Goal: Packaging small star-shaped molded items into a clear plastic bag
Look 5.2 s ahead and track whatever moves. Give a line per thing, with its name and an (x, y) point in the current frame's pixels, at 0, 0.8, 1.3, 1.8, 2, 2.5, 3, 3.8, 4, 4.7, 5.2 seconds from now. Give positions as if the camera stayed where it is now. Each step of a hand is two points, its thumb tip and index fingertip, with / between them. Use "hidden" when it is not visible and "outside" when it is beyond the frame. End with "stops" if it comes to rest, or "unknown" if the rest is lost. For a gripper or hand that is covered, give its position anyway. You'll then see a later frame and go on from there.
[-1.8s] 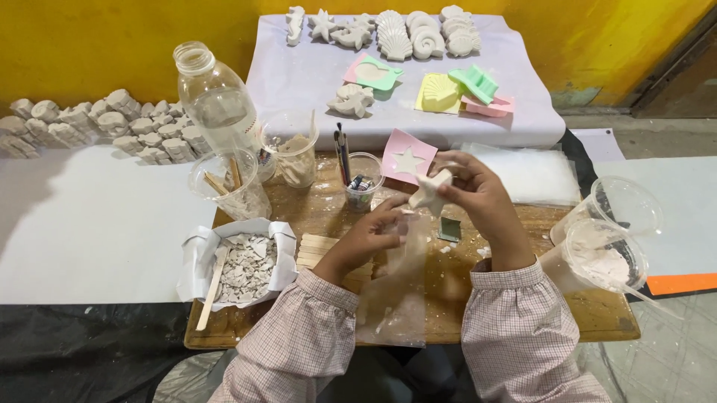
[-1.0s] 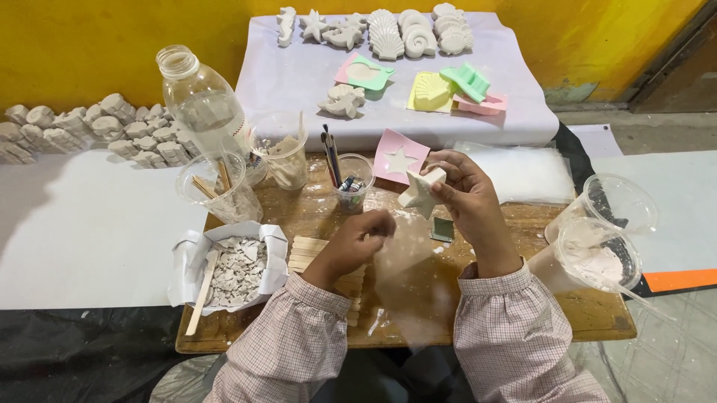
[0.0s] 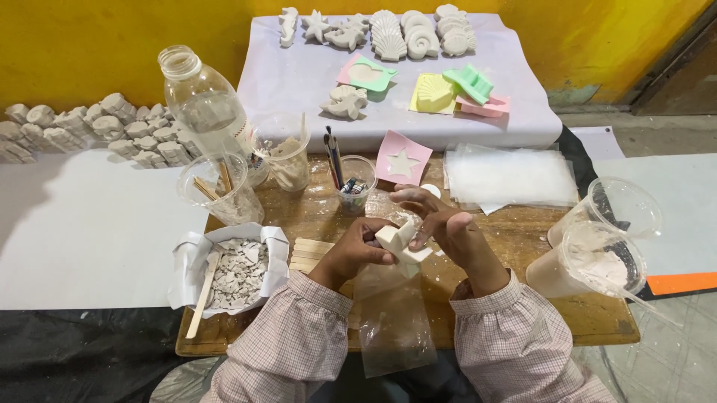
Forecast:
white plaster starfish: (402, 244) (394, 238) (398, 240) (393, 238) (392, 240) (390, 241) (392, 225) (382, 232) (381, 236) stops
clear plastic bag: (392, 300) (389, 293) (389, 294) (388, 293) (388, 293) (385, 293) (389, 289) (380, 293) stops
left hand: (396, 262)/(402, 240) (392, 255)/(390, 234) (396, 257)/(393, 235) (388, 251)/(391, 231) (386, 251)/(392, 233) (386, 249)/(391, 233) (386, 237)/(390, 219) (371, 234)/(392, 229) (369, 234)/(390, 231) (367, 237)/(384, 233) (372, 233)/(392, 229)
right hand: (473, 219)/(410, 251) (446, 229)/(407, 238) (438, 231)/(413, 238) (405, 235)/(413, 204) (408, 241)/(419, 199) (404, 239)/(407, 208) (437, 198)/(426, 184) (424, 246)/(388, 200) (430, 260)/(378, 228) (455, 254)/(405, 233) (426, 269)/(387, 230)

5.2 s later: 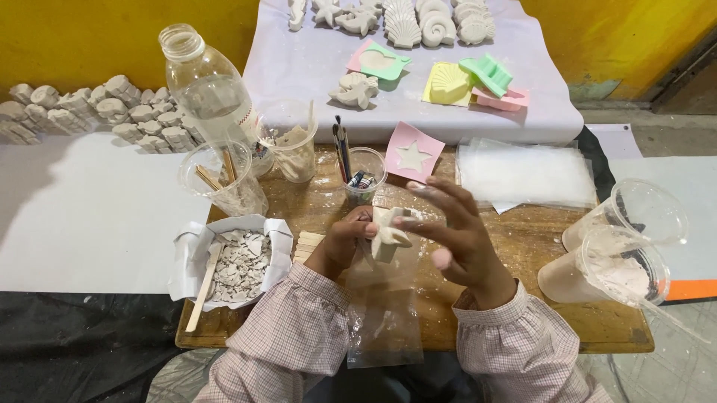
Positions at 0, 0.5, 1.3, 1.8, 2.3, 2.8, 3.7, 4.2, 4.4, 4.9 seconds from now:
white plaster starfish: (390, 234) (414, 233) (405, 239) (404, 223) (414, 220) (417, 251) (418, 251) (414, 251) (414, 247) (402, 217)
clear plastic bag: (384, 291) (403, 287) (395, 294) (395, 292) (406, 288) (400, 299) (400, 299) (396, 299) (394, 300) (391, 294)
left hand: (381, 229)/(402, 225) (410, 250)/(408, 228) (403, 254)/(400, 235) (407, 235)/(398, 219) (413, 236)/(386, 236) (418, 270)/(390, 259) (416, 273)/(393, 261) (418, 274)/(389, 261) (417, 268)/(390, 258) (412, 234)/(395, 233)
right hand: (439, 270)/(398, 227) (502, 223)/(420, 229) (460, 219)/(396, 202) (411, 229)/(413, 179) (423, 201)/(425, 167) (460, 198)/(411, 252) (460, 200)/(417, 245) (453, 194)/(394, 238) (462, 195)/(388, 209) (413, 225)/(408, 178)

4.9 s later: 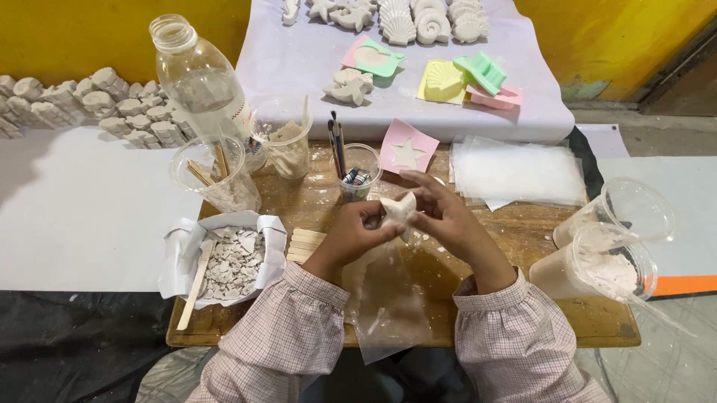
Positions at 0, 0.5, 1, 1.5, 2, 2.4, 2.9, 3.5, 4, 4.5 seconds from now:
white plaster starfish: (399, 214) (401, 223) (438, 181) (428, 188) (421, 194) (413, 197) (427, 190) (416, 201) (411, 216) (411, 214)
clear plastic bag: (388, 291) (387, 293) (394, 289) (412, 273) (415, 287) (420, 286) (422, 285) (421, 278) (390, 288) (391, 280)
left hand: (409, 231)/(392, 230) (404, 223)/(403, 230) (398, 224)/(405, 222) (396, 237)/(395, 236) (393, 255)/(392, 254) (397, 239)/(396, 235) (399, 244)/(398, 241) (398, 237)/(401, 238) (394, 224)/(393, 222) (395, 208)/(389, 195)
right hand: (410, 221)/(404, 175) (411, 222)/(401, 179) (458, 179)/(454, 152) (442, 190)/(445, 163) (437, 194)/(438, 171) (419, 194)/(424, 178) (436, 188)/(438, 169) (430, 200)/(431, 180) (414, 217)/(413, 197) (415, 214)/(416, 196)

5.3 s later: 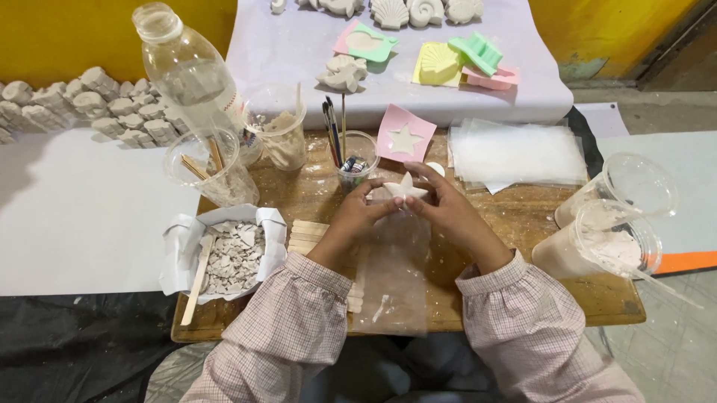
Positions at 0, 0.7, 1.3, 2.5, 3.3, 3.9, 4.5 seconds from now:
white plaster starfish: (406, 190) (407, 201) (407, 207) (409, 218) (399, 211) (402, 216) (405, 230)
left hand: (399, 202)/(385, 181) (391, 190)/(399, 195) (390, 190)/(395, 196) (414, 221)/(400, 190) (394, 195)/(394, 191) (396, 196)/(401, 200) (394, 198)/(398, 205)
right hand: (403, 206)/(405, 169) (416, 197)/(415, 179) (413, 201)/(411, 189) (418, 205)/(411, 200) (417, 202)/(407, 183) (419, 193)/(421, 198) (427, 191)/(416, 188)

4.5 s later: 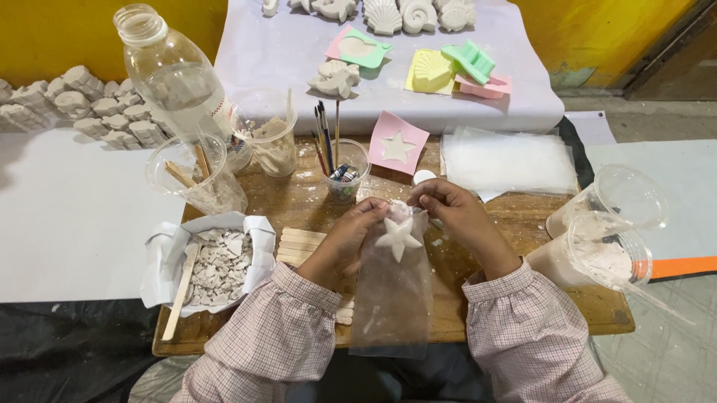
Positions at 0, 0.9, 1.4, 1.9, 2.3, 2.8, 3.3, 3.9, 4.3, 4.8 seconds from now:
white plaster starfish: (398, 237) (394, 245) (404, 245) (404, 257) (405, 249) (404, 243) (399, 236) (397, 226) (397, 241) (407, 225)
clear plastic bag: (392, 280) (380, 290) (381, 288) (381, 292) (382, 291) (381, 291) (380, 285) (386, 276) (385, 281) (388, 276)
left hand: (387, 205)/(391, 211) (387, 206)/(389, 214) (404, 241)/(387, 199) (405, 228)/(396, 207) (400, 221)/(397, 229) (394, 222)/(391, 223) (386, 209)/(382, 210) (385, 203)/(378, 201) (387, 204)/(384, 205) (411, 222)/(399, 219)
right hand: (421, 199)/(410, 196) (412, 230)/(405, 229) (422, 231)/(402, 216) (423, 265)/(398, 226) (427, 259)/(406, 220) (426, 255)/(406, 219) (423, 227)/(404, 200) (409, 221)/(400, 207) (400, 230)/(389, 221) (420, 208)/(407, 205)

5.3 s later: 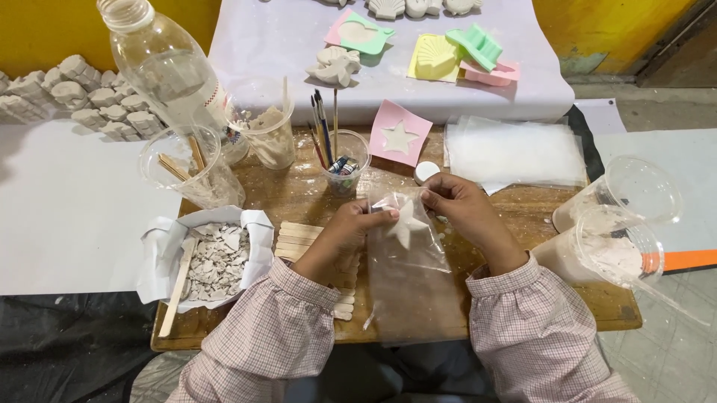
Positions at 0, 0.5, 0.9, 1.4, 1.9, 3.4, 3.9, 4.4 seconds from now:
white plaster starfish: (406, 223) (402, 212) (401, 211) (395, 240) (398, 226) (394, 241) (402, 244) (416, 211)
clear plastic bag: (411, 266) (412, 257) (410, 257) (380, 274) (388, 260) (401, 262) (399, 266) (401, 244)
left hand: (407, 219)/(401, 216) (395, 201)/(386, 199) (379, 196)/(381, 200) (389, 201)/(391, 204) (396, 217)/(376, 197) (383, 201)/(386, 205) (395, 198)/(396, 196) (400, 213)/(413, 218)
right hand: (421, 194)/(420, 193) (406, 212)/(406, 193) (406, 213)/(403, 191) (394, 230)/(389, 223) (410, 199)/(401, 193) (392, 232)/(394, 196) (397, 225)/(394, 205) (428, 180)/(421, 188)

